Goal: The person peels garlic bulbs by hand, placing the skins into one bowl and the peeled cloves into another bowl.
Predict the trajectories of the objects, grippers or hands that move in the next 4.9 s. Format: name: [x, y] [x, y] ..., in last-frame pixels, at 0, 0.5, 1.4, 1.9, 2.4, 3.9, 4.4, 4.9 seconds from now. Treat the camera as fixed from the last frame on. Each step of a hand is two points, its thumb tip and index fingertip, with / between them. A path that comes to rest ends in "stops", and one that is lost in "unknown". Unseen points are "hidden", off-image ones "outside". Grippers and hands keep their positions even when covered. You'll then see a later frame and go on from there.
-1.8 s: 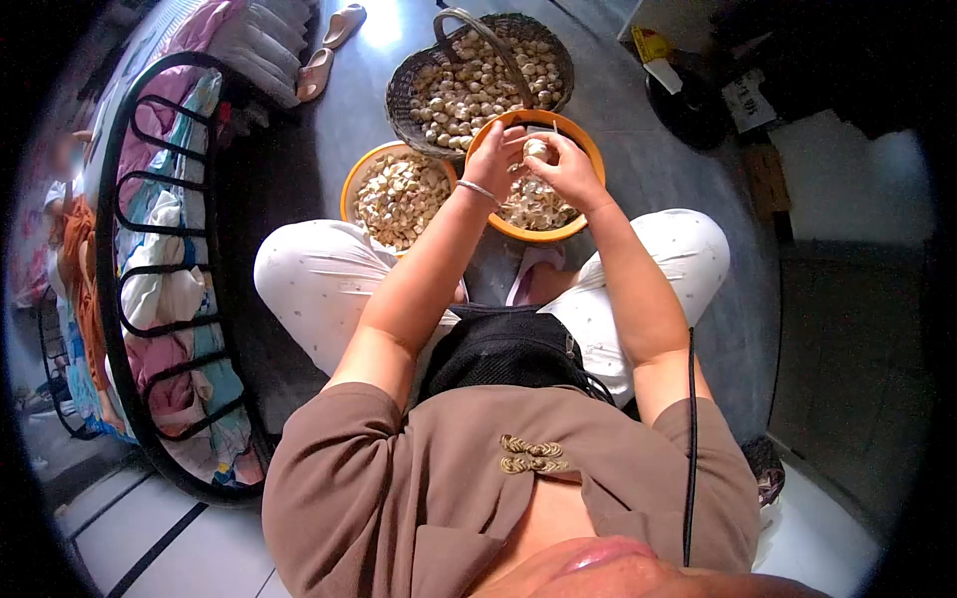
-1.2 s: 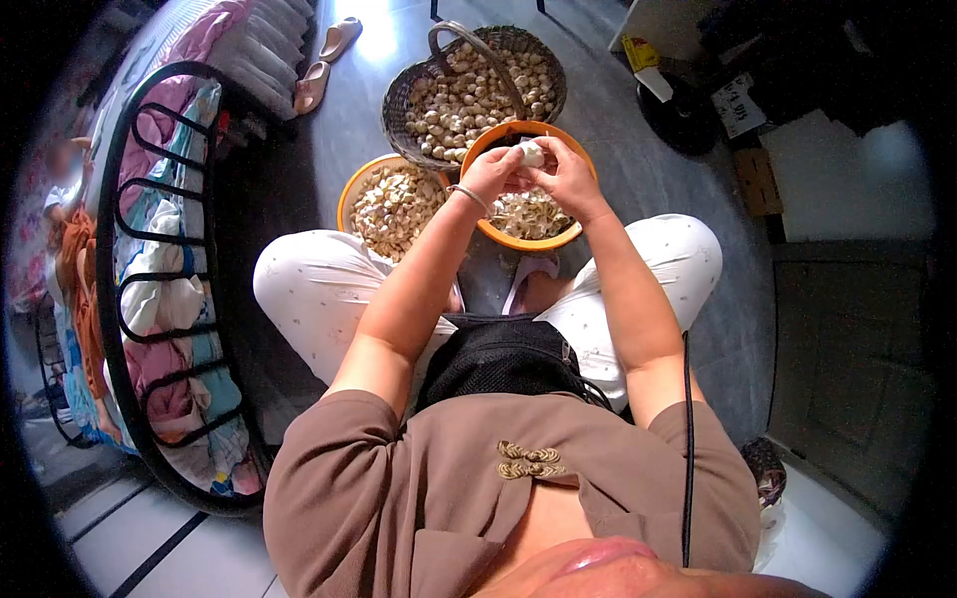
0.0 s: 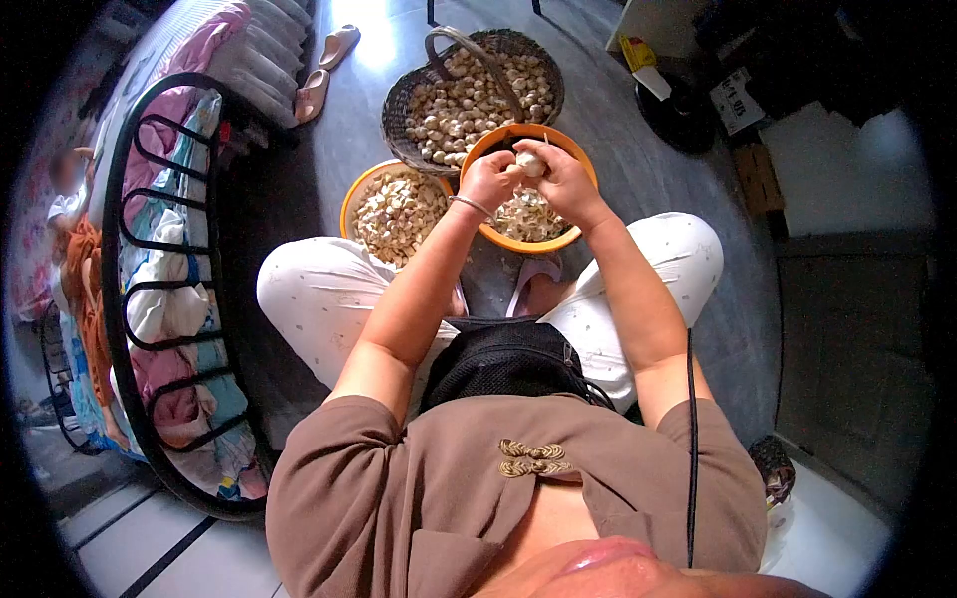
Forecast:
left hand: [523, 163]/[518, 173] [506, 169]/[501, 178] [510, 155]/[500, 151] [508, 158]/[499, 177] [518, 148]/[522, 170] [511, 162]/[499, 173] [510, 149]/[519, 167] [508, 163]/[500, 172]
right hand: [530, 171]/[522, 143] [528, 160]/[532, 132] [525, 173]/[521, 143] [542, 151]/[533, 139] [529, 157]/[515, 145] [529, 157]/[524, 140] [516, 166]/[508, 151] [530, 154]/[524, 144]

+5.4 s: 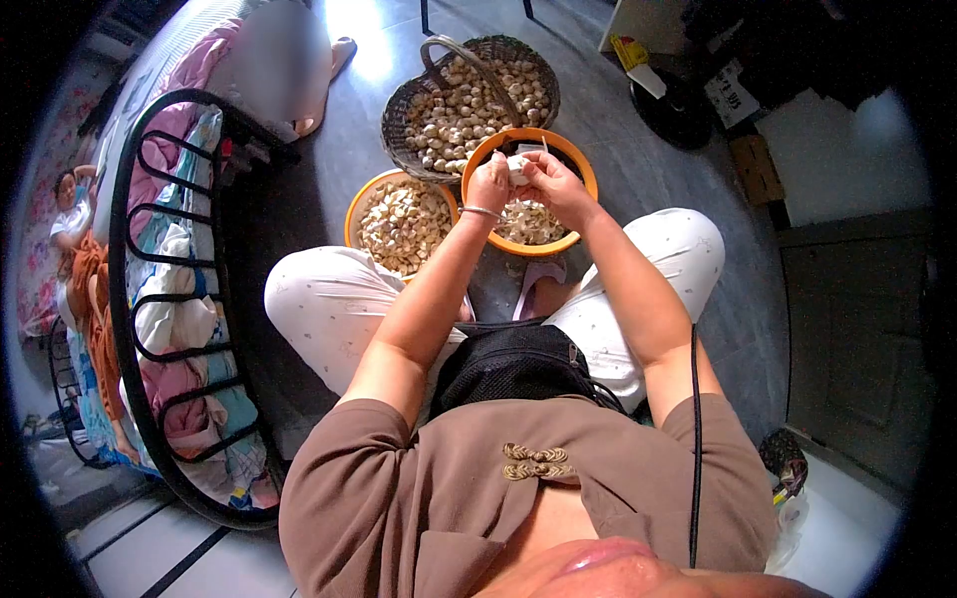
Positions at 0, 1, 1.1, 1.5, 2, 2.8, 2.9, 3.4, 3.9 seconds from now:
left hand: [503, 145]/[518, 164] [508, 144]/[519, 168] [506, 145]/[518, 169] [506, 169]/[502, 180] [501, 144]/[517, 160] [514, 152]/[526, 171] [510, 149]/[525, 168] [499, 160]/[501, 172] [499, 150]/[504, 165]

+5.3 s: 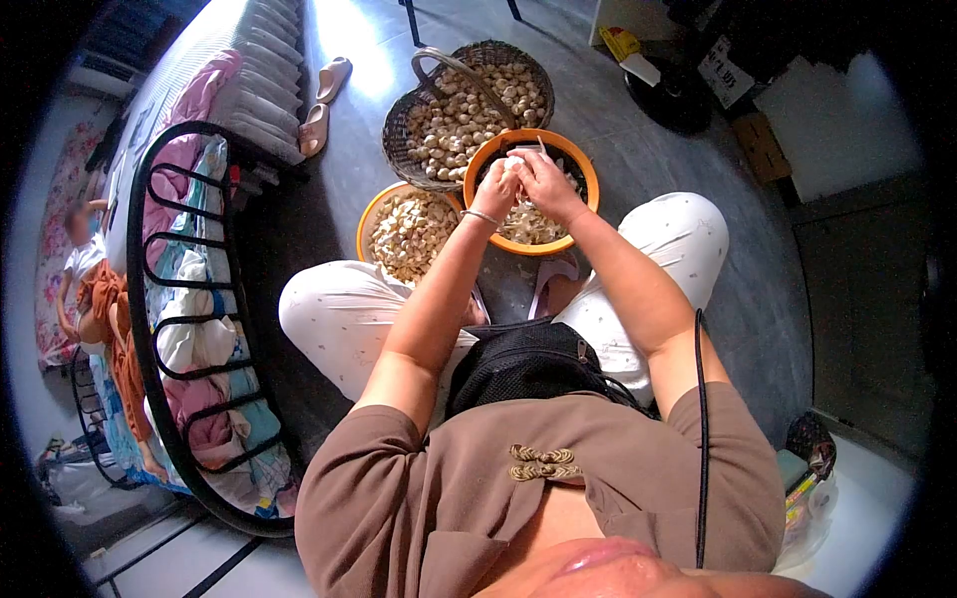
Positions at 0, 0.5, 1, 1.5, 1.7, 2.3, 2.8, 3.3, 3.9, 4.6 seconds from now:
white garlic bulb: [514, 166] [549, 147] [522, 168] stops
left hand: [517, 159]/[523, 165] [507, 160]/[514, 147] [508, 165]/[518, 144] [514, 153]/[517, 163] [515, 154]/[518, 168] [508, 150]/[519, 171] [508, 153]/[514, 174] [500, 152]/[505, 170] [507, 150]/[516, 167] [514, 162]/[519, 173]
right hand: [517, 159]/[514, 146] [565, 130]/[542, 132] [514, 169]/[519, 159] [521, 163]/[517, 152] [521, 166]/[514, 154] [519, 163]/[507, 157] [518, 158]/[507, 157] [519, 156]/[509, 152] [517, 159]/[514, 160] [522, 161]/[515, 158]

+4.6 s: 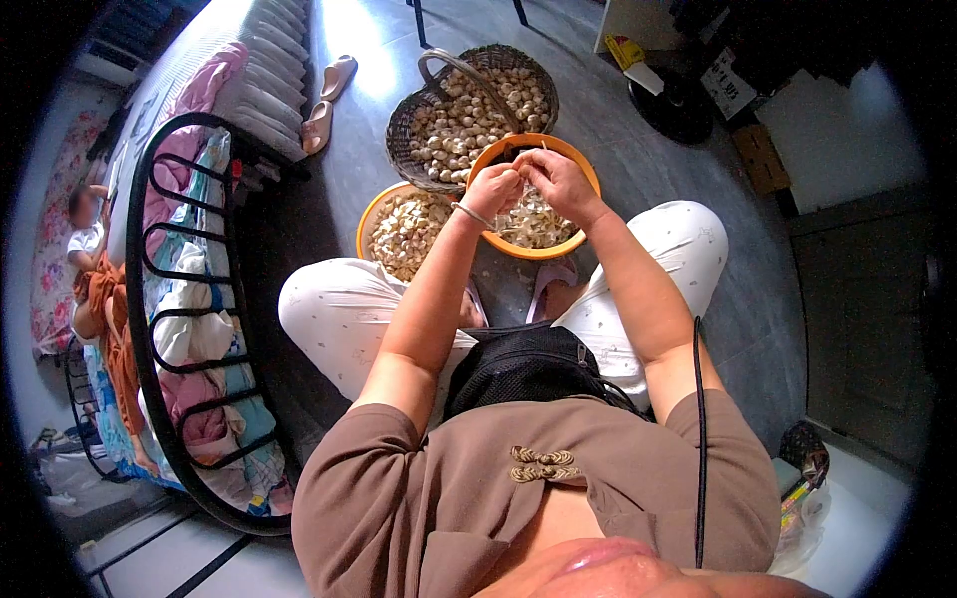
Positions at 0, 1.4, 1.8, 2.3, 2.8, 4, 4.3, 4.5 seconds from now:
white garlic bulb: [522, 170] [524, 167] [511, 182] [508, 184] [527, 167] [529, 167] [530, 169] [523, 173]
left hand: [520, 166]/[524, 177] [505, 151]/[515, 169] [482, 149]/[517, 151] [486, 147]/[522, 142] [522, 156]/[527, 174] [525, 156]/[530, 168] [508, 149]/[517, 173] [507, 147]/[525, 171]
right hand: [528, 165]/[522, 161] [528, 153]/[515, 154] [517, 165]/[513, 153] [511, 179]/[516, 174] [531, 154]/[528, 158] [533, 152]/[531, 161] [533, 149]/[530, 159] [523, 157]/[519, 160]

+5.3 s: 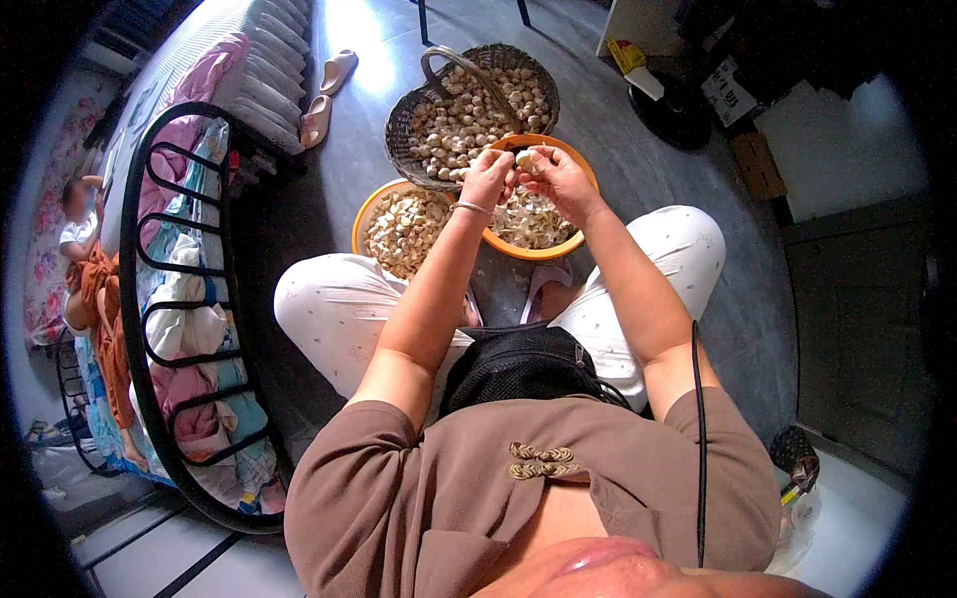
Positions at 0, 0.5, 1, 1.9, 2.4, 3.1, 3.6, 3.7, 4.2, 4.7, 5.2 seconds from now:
left hand: [510, 151]/[512, 156] [520, 155]/[522, 158] [509, 154]/[515, 159] [514, 155]/[517, 158] [503, 155]/[512, 152] [511, 155]/[512, 156] [513, 156]/[514, 157] [512, 153]/[513, 156] [517, 169]/[524, 157] [514, 154]/[520, 170] [517, 163]/[522, 169]
right hand: [536, 150]/[529, 149] [522, 162]/[521, 143] [530, 154]/[520, 144] [534, 157]/[522, 143] [537, 151]/[525, 136] [528, 167]/[513, 149] [531, 169]/[514, 152] [532, 167]/[514, 151] [542, 145]/[526, 142] [532, 157]/[526, 149] [528, 166]/[516, 151]

